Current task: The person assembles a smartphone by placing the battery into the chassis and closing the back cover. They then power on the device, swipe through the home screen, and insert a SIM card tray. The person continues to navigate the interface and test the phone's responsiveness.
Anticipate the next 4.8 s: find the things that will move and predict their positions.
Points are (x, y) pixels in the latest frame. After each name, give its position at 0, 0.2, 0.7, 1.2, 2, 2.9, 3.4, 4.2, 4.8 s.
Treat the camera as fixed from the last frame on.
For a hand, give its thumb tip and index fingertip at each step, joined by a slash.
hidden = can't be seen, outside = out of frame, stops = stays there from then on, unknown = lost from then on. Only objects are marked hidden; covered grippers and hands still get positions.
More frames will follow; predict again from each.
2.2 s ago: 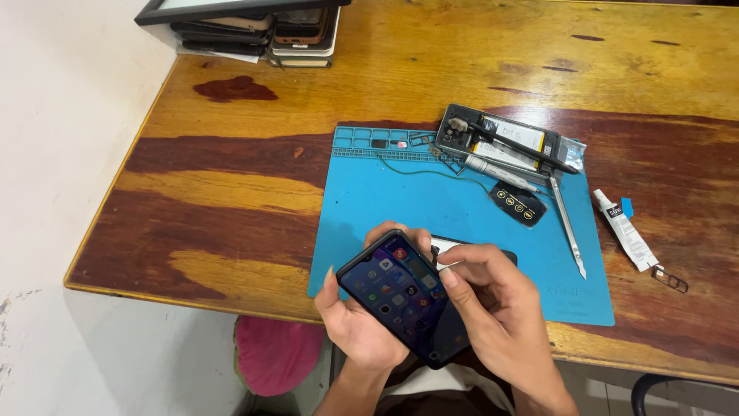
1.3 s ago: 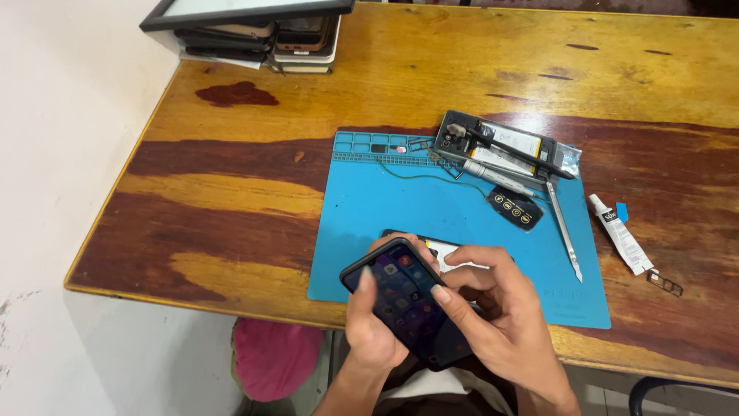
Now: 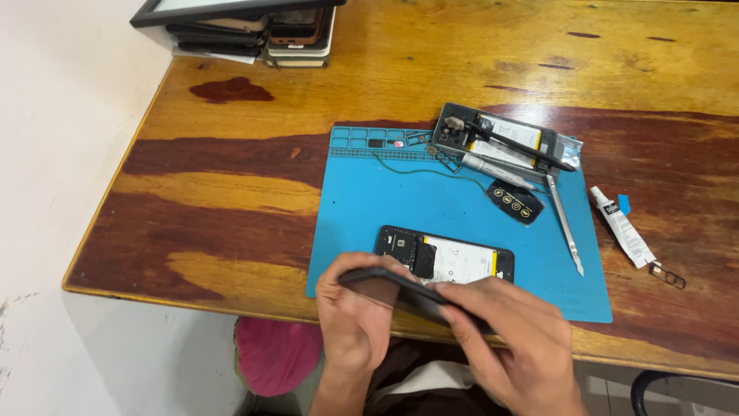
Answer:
black assembled smartphone: (416, 297) (400, 313) (395, 318) (456, 264) (440, 303) (411, 325) (417, 329) (420, 329) (420, 336)
left hand: (356, 295)/(374, 264) (382, 315)/(363, 281) (374, 314)/(357, 286) (454, 308)/(415, 221) (387, 277)/(424, 273) (331, 263)/(404, 266) (353, 245)/(449, 251) (357, 250)/(443, 262) (336, 264)/(437, 260)
right hand: (446, 309)/(449, 285) (422, 326)/(429, 302) (415, 330)/(421, 306) (505, 248)/(459, 231) (496, 270)/(425, 270) (456, 291)/(413, 280) (460, 285)/(386, 300) (470, 291)/(394, 297) (487, 300)/(406, 305)

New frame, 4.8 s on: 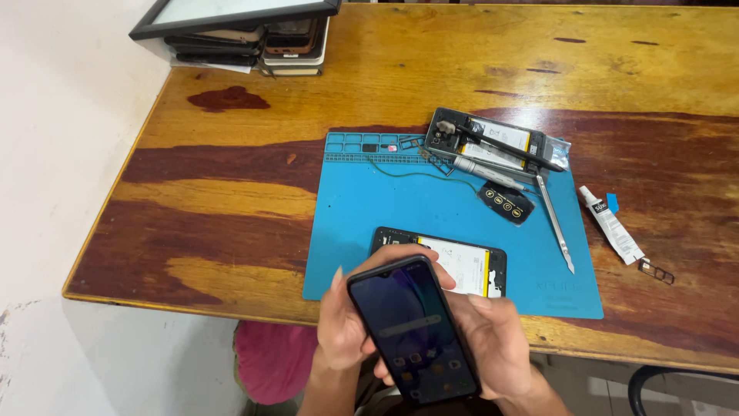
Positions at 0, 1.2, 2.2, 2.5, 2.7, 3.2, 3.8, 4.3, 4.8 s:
black assembled smartphone: (413, 330) (418, 319) (416, 315) (413, 313) (413, 310) (408, 317) (406, 315) (404, 315) (400, 316)
left hand: (330, 262)/(429, 256) (321, 266)/(409, 245) (317, 266)/(403, 241) (304, 267)/(405, 238) (322, 257)/(416, 247) (323, 263)/(413, 255) (319, 273)/(400, 251) (319, 271)/(398, 254) (296, 287)/(418, 286)
right hand: (478, 294)/(400, 302) (447, 319)/(445, 283) (467, 316)/(452, 275) (457, 316)/(453, 274) (457, 312)/(458, 273) (452, 309)/(450, 274) (455, 300)/(443, 275) (448, 303)/(441, 277) (442, 310)/(451, 278)

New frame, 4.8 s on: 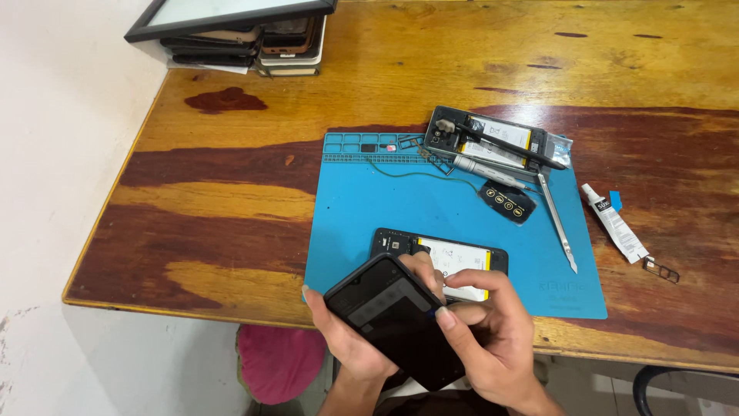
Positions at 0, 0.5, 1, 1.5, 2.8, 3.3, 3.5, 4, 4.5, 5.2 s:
left hand: (295, 295)/(419, 292) (289, 294)/(408, 281) (291, 292)/(409, 281) (293, 290)/(402, 274) (296, 295)/(394, 273) (298, 295)/(386, 287) (298, 290)/(382, 287) (300, 287)/(392, 267) (301, 288)/(391, 256) (296, 288)/(406, 277)
right hand: (445, 314)/(453, 282) (435, 312)/(441, 279) (436, 310)/(442, 280) (440, 307)/(438, 279) (435, 309)/(430, 286) (428, 318)/(432, 297) (429, 317)/(430, 298) (431, 316)/(433, 296) stops

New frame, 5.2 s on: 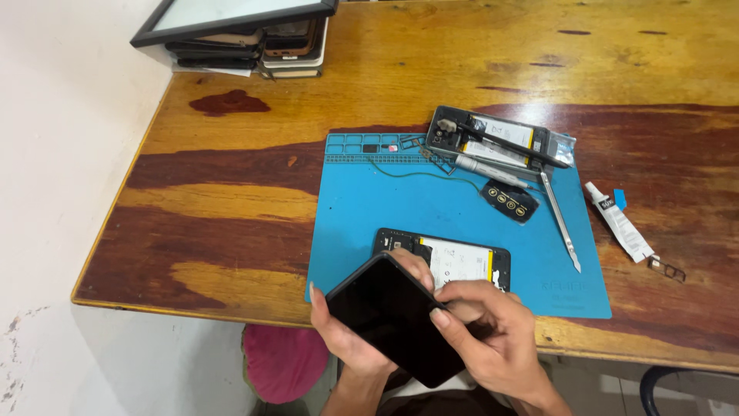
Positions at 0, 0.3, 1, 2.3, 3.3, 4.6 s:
black assembled smartphone: (402, 320) (402, 317) (403, 321) (408, 321) (406, 317) (415, 308)
left hand: (300, 288)/(409, 276) (304, 284)/(411, 273) (303, 293)/(415, 276) (305, 292)/(418, 279) (307, 281)/(414, 273) (324, 255)/(420, 244)
right hand: (438, 313)/(441, 295) (442, 314)/(452, 291) (442, 316)/(452, 290) (448, 312)/(454, 293) (442, 308)/(450, 289) (450, 311)/(449, 271)

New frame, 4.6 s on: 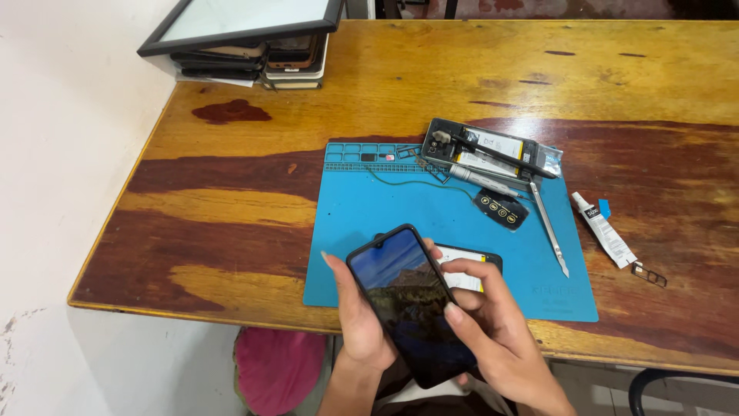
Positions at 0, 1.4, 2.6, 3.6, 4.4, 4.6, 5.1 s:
left hand: (325, 255)/(417, 245) (333, 259)/(401, 227) (339, 261)/(398, 230) (338, 261)/(399, 228) (327, 264)/(386, 226) (326, 263)/(385, 225) (323, 263)/(382, 221)
right hand: (445, 309)/(444, 272) (439, 294)/(434, 267) (443, 299)/(444, 278) (444, 294)/(444, 274) (451, 280)/(437, 268) (450, 279)/(436, 268) (442, 291)/(435, 267)

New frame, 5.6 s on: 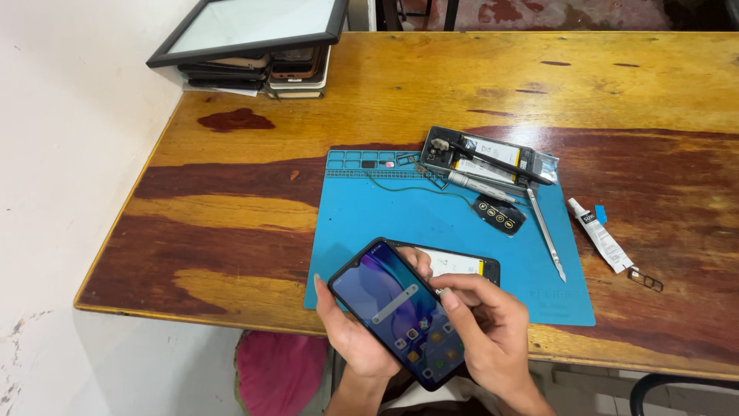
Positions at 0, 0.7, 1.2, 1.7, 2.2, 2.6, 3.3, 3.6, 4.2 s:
black assembled smartphone: (401, 313) (391, 314) (393, 315) (405, 321) (409, 323) (411, 325) (410, 321) stops
left hand: (311, 279)/(398, 263) (299, 283)/(388, 265) (300, 284)/(391, 264) (320, 280)/(399, 261) (323, 280)/(406, 270) (325, 280)/(406, 272) (326, 277)/(402, 264) (318, 282)/(409, 268) (333, 277)/(415, 271)
right hand: (445, 297)/(435, 281) (444, 288)/(424, 285) (436, 297)/(424, 287) (426, 316)/(420, 284) (432, 310)/(423, 282) (434, 311)/(424, 282) (455, 292)/(433, 274) (467, 284)/(451, 271) (439, 308)/(436, 304)

